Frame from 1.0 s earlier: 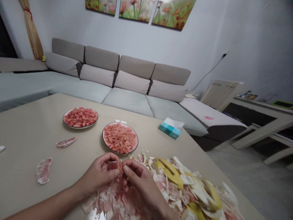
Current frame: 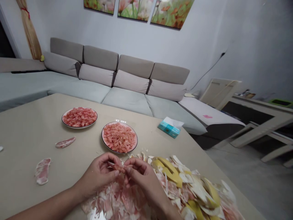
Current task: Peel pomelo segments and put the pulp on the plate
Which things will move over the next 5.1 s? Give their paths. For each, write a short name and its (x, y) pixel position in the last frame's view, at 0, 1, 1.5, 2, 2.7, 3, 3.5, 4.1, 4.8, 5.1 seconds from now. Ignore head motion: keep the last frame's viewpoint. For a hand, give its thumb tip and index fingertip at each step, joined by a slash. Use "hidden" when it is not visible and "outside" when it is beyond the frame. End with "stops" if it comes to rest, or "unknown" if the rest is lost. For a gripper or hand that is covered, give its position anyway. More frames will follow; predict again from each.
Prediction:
pink pomelo segment: (117, 167) (113, 160) (112, 155) (119, 172) (120, 180) (121, 179) (119, 181) (127, 178) (116, 170) (118, 173)
left hand: (121, 172)/(119, 166) (115, 159)/(113, 156) (114, 157)/(113, 151) (123, 182)/(120, 172) (121, 196)/(120, 180) (123, 189)/(123, 179) (124, 189)/(124, 186) (121, 180)/(122, 181) (122, 175)/(121, 168) (120, 174)/(121, 172)
right hand: (123, 165)/(123, 167) (130, 154)/(128, 153) (121, 142)/(117, 145) (124, 171)/(127, 178) (129, 183)/(123, 182) (131, 185)/(126, 188) (127, 185)/(123, 190) (132, 167)/(132, 174) (123, 180)/(124, 168) (130, 182)/(125, 178)

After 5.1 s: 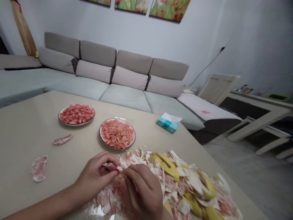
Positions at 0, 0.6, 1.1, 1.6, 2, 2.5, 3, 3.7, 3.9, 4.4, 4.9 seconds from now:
pink pomelo segment: (114, 168) (115, 171) (115, 165) (115, 167) (117, 168) (118, 167) (114, 155) (110, 149) (107, 130) (109, 125) (107, 124)
left hand: (117, 169)/(118, 167) (119, 176)/(120, 172) (120, 167)/(118, 161) (118, 162)/(116, 160) (120, 169)/(120, 162) (120, 168)/(121, 166) (115, 157)/(116, 156) (111, 148)/(112, 147) (115, 132)/(114, 130) (116, 125)/(113, 125) (115, 125)/(110, 125)
right hand: (127, 177)/(121, 173) (141, 160)/(139, 166) (139, 160)/(136, 161) (123, 177)/(122, 168) (130, 170)/(125, 168) (129, 172)/(126, 175) (128, 173)/(124, 174) (133, 164)/(129, 159) (134, 162)/(129, 160) (131, 166)/(126, 164) (135, 164)/(129, 163)

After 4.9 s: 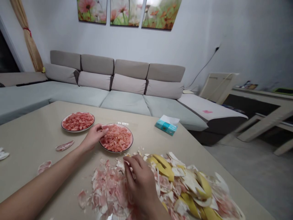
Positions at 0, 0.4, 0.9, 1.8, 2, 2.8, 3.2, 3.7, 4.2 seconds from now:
pink pomelo segment: (103, 129) (110, 153) (110, 167) (111, 165) (107, 162) (107, 163) (105, 160) (106, 160) (108, 162)
left hand: (110, 129)/(107, 130) (113, 154)/(114, 152) (115, 170)/(115, 164) (112, 163)/(112, 162) (110, 160)/(110, 156) (109, 158)/(110, 159) (109, 157)/(109, 158) (109, 157)/(109, 159) (111, 159)/(111, 160)
right hand: (127, 164)/(123, 163) (123, 165)/(121, 159) (117, 169)/(115, 168) (124, 162)/(120, 160) (125, 146)/(125, 147) (115, 135)/(114, 129) (115, 126)/(116, 125) (120, 127)/(121, 126) (123, 125)/(124, 124)

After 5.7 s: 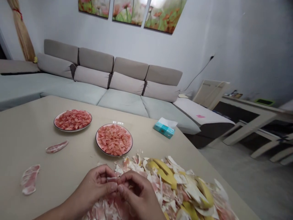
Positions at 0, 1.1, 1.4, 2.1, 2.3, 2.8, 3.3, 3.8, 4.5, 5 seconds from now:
pink pomelo segment: (114, 179) (117, 179) (116, 178) (113, 173) (112, 171) (105, 160) (111, 170) (111, 170) (109, 168) (112, 172)
left hand: (120, 185)/(115, 180) (118, 179)/(117, 177) (115, 177)/(114, 174) (113, 174)/(112, 170) (112, 170)/(110, 167) (105, 160)/(104, 156) (111, 167)/(110, 165) (111, 168)/(111, 166) (112, 169)/(111, 167) (112, 170)/(113, 168)
right hand: (116, 185)/(117, 183) (122, 183)/(121, 180) (123, 181)/(119, 178) (120, 180)/(120, 175) (117, 177)/(117, 173) (119, 139)/(117, 137) (110, 173)/(109, 166) (116, 167)/(114, 167) (120, 141)/(117, 138) (124, 137)/(116, 133)

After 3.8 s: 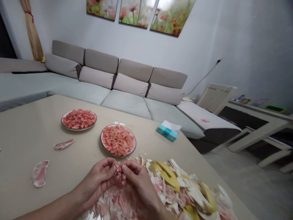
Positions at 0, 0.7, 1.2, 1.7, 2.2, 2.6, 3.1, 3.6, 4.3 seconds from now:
pink pomelo segment: (117, 169) (116, 167) (118, 171) (117, 166) (122, 174) (122, 175) (122, 177) (122, 180) (121, 182)
left hand: (117, 167)/(117, 165) (118, 168)/(117, 166) (118, 169)/(119, 167) (118, 168)/(119, 164) (123, 178)/(119, 174) (124, 180)/(119, 171) (125, 181)/(119, 175) (127, 186)/(121, 180) (127, 189)/(125, 174)
right hand: (122, 166)/(120, 167) (125, 142)/(122, 139) (129, 138)/(121, 134) (127, 152)/(126, 155) (124, 178)/(121, 177) (125, 180)/(121, 179) (127, 181)/(121, 179) (126, 183)/(127, 189) (125, 185)/(125, 190)

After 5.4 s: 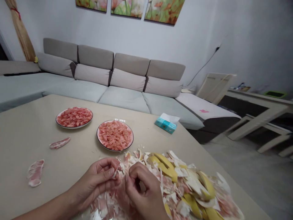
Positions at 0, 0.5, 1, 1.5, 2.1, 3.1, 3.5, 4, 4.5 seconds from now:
left hand: (117, 170)/(117, 167) (119, 174)/(116, 172) (121, 180)/(119, 176) (118, 175)/(116, 171) (119, 173)/(117, 173) (118, 171)/(118, 171) (118, 172)/(120, 171) (115, 177)/(116, 177) (113, 170)/(115, 176)
right hand: (129, 176)/(134, 187) (127, 175)/(131, 184) (121, 178)/(118, 176) (124, 171)/(123, 171) (121, 174)/(121, 174) (125, 170)/(126, 165) (122, 176)/(120, 173) (118, 177)/(119, 174) (128, 168)/(127, 162)

